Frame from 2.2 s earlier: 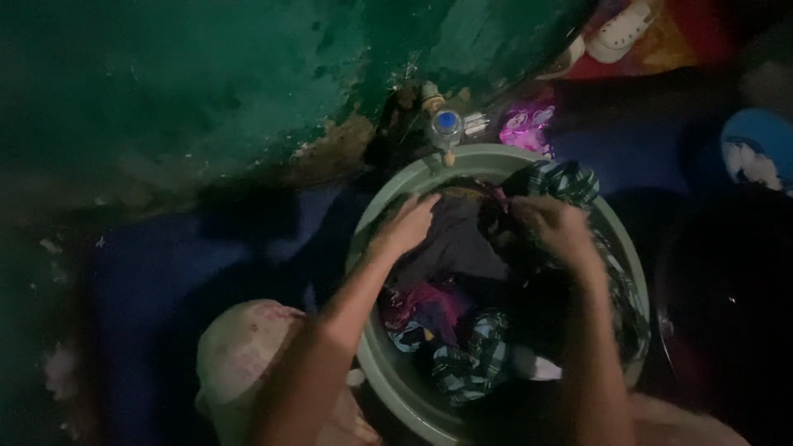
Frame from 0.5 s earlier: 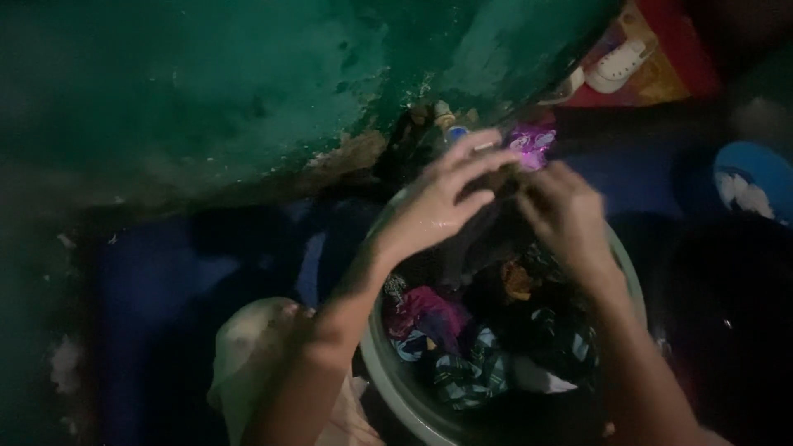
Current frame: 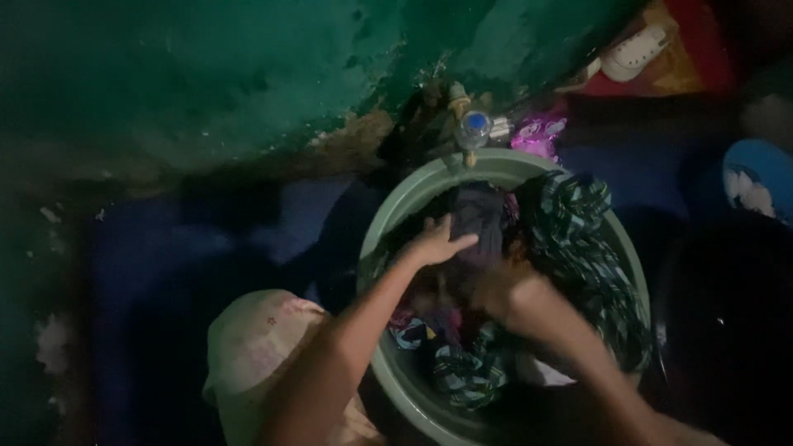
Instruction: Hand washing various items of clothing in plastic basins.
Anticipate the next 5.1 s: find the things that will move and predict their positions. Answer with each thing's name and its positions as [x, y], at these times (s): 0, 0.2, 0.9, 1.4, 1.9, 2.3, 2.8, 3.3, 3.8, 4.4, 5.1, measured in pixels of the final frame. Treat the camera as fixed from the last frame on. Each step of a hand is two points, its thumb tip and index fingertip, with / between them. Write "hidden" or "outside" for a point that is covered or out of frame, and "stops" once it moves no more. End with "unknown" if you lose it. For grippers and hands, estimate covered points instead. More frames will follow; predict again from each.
dark grey garment: [476, 225] [468, 248] [460, 209] [461, 212] [460, 212] [460, 213] [454, 212] [438, 210] [440, 208] [445, 206] [497, 226]
left hand: [473, 239]/[445, 212] [475, 277]/[444, 217] [431, 224]/[437, 200] [439, 214]/[437, 197] [431, 222]/[436, 197] [435, 221]/[435, 198] [426, 222]/[428, 209] [391, 215]/[417, 175] [398, 217]/[421, 175] [411, 208]/[422, 176] [485, 221]/[489, 196]
right hand: [494, 301]/[479, 296] [490, 210]/[500, 197] [484, 186]/[489, 179] [473, 187]/[474, 173] [468, 184]/[468, 174] [468, 183]/[470, 175] [465, 189]/[467, 179] [461, 189]/[463, 178] [463, 176]/[463, 175] [468, 177]/[467, 175] [522, 231]/[509, 228]

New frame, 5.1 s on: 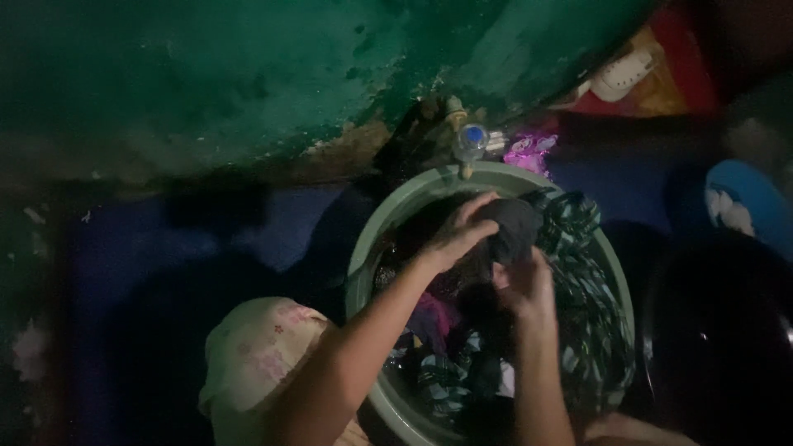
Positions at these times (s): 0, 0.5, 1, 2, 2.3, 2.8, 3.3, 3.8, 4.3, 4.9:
dark grey garment: [506, 230] [478, 255] [499, 256] [621, 263] hidden hidden hidden hidden hidden hidden
magenta garment: [432, 313] [432, 313] [432, 313] [432, 313] [435, 292] [488, 261] [487, 184] [472, 182] stops
left hand: [495, 225]/[500, 199] [490, 237]/[479, 217] [489, 267]/[502, 271] [533, 209]/[532, 198] [457, 229]/[450, 228] [498, 223]/[495, 223] [464, 97]/[481, 90] [430, 177]/[433, 169] [434, 178]/[426, 156] [420, 187]/[431, 174]
right hand: [530, 237]/[516, 233] [482, 260]/[460, 259] [529, 242]/[499, 238] [613, 255]/[616, 254] [587, 285]/[601, 260] [469, 279]/[486, 234] [491, 219]/[488, 198] [480, 171]/[478, 157] [488, 159]/[487, 147] [484, 169]/[482, 161]

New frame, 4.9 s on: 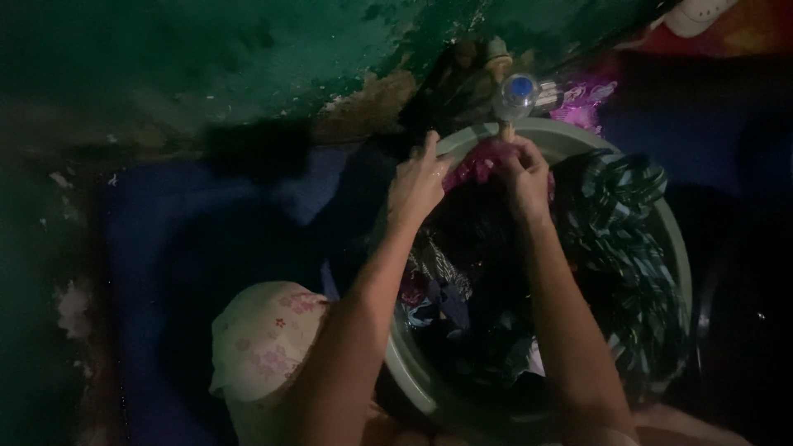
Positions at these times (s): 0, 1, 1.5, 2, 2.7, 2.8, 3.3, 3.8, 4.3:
magenta garment: [486, 162] [483, 161] [494, 171] [523, 215] [558, 229] [555, 232] [714, 250] [766, 379] [766, 379]
left hand: [435, 172]/[446, 157] [442, 174]/[442, 152] [477, 201]/[480, 143] [539, 190]/[530, 147] [575, 180]/[554, 212] [570, 170]/[541, 208] [572, 190]/[571, 188] [522, 203]/[523, 205] [501, 219]/[503, 223]
right hand: [505, 148]/[503, 140] [490, 153]/[501, 138] [508, 160]/[504, 153] [543, 199]/[503, 189] [502, 232]/[498, 229] [502, 233]/[499, 233] [579, 275]/[585, 272] [441, 329]/[422, 311] [434, 313]/[420, 283]

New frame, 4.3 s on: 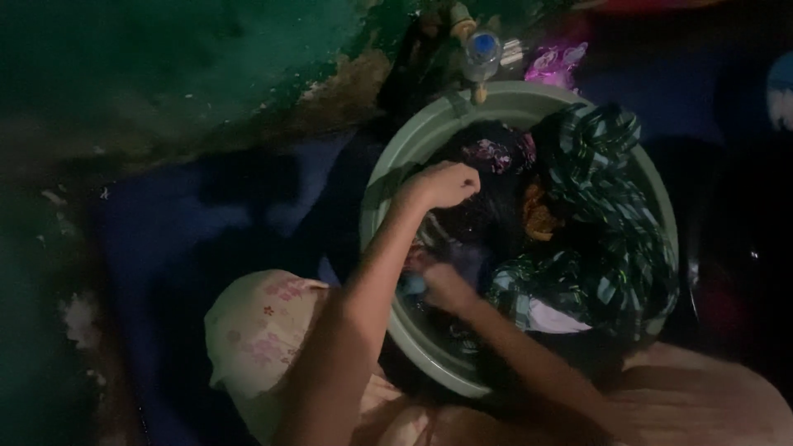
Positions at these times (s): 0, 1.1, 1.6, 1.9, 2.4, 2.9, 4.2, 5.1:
light blue printed garment: [415, 284] hidden [603, 135] stops
dark garment with pink floral print: [498, 151] [498, 151] [498, 151] [498, 151] [498, 151] [498, 151] [472, 156] [546, 263]
clear tap knob with blue cap: [484, 46] [484, 46] [484, 46] [479, 29] [475, 39] [469, 41] [472, 40] [475, 45]
left hand: [472, 187]/[475, 190] [449, 193]/[466, 192] [463, 149]/[476, 148] [463, 50]/[488, 18] [466, 55]/[463, 29] [468, 36]/[456, 32] [482, 36]/[470, 21] [487, 37]/[475, 20]

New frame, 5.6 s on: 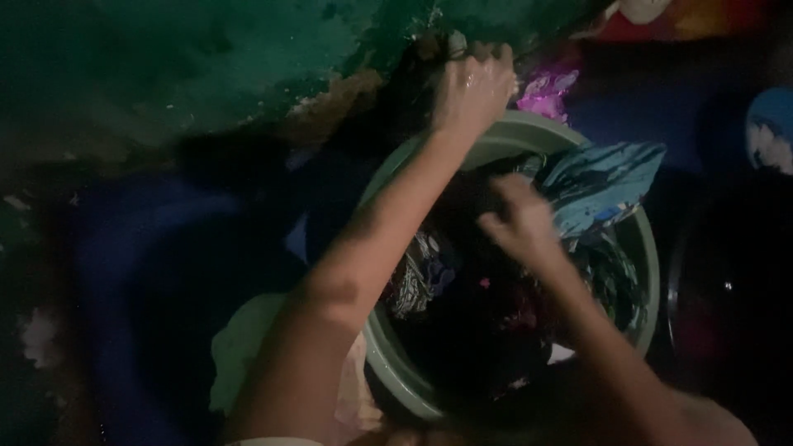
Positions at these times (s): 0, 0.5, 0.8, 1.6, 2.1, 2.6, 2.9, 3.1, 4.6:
black garment: [483, 204] [633, 144] [591, 152] [472, 220] [449, 193] [473, 211] [447, 238] [438, 194] [509, 150]
clear tap knob with blue cap: [486, 74] [477, 72] [480, 72] [480, 81] [472, 85] [469, 81] [463, 93] [464, 88] [471, 70]
left hand: [508, 75]/[491, 56] [490, 66]/[486, 50] [494, 71]/[486, 49] [477, 99]/[482, 77] [484, 90]/[487, 84] [471, 118]/[473, 107] [469, 106]/[471, 103] [475, 100]/[476, 93] [493, 182]/[484, 164]
right hand: [485, 220]/[493, 183] [709, 126]/[730, 90] [634, 166]/[650, 111] [422, 214]/[414, 189] [509, 204]/[465, 167] [412, 210]/[405, 187] [427, 216]/[413, 195] [496, 203]/[460, 180] [525, 142]/[513, 108]

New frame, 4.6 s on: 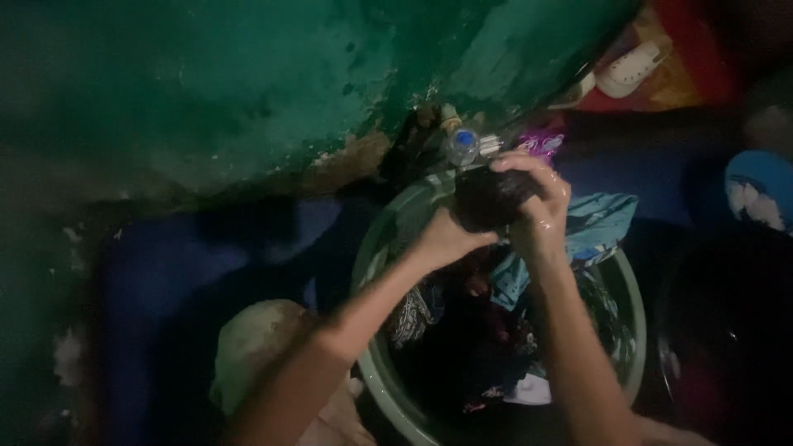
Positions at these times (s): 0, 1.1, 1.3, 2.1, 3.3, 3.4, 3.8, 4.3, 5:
black garment: [493, 198] [513, 252] [488, 229] [444, 184] [489, 182] [496, 189] [489, 211] [486, 194] [633, 239]
left hand: [494, 225]/[487, 208] [505, 317]/[506, 312] [506, 260]/[517, 250] [468, 186]/[457, 185] [497, 204]/[497, 180] [502, 208]/[492, 180] [493, 208]/[520, 197] [492, 212]/[492, 182] [517, 256]/[520, 229]
right hand: [517, 192]/[507, 164] [505, 239]/[482, 218] [504, 281]/[457, 255] [420, 243]/[452, 217] [528, 211]/[551, 171] [537, 223]/[567, 184] [502, 242]/[424, 252] [434, 281]/[448, 246] [601, 286]/[657, 240]

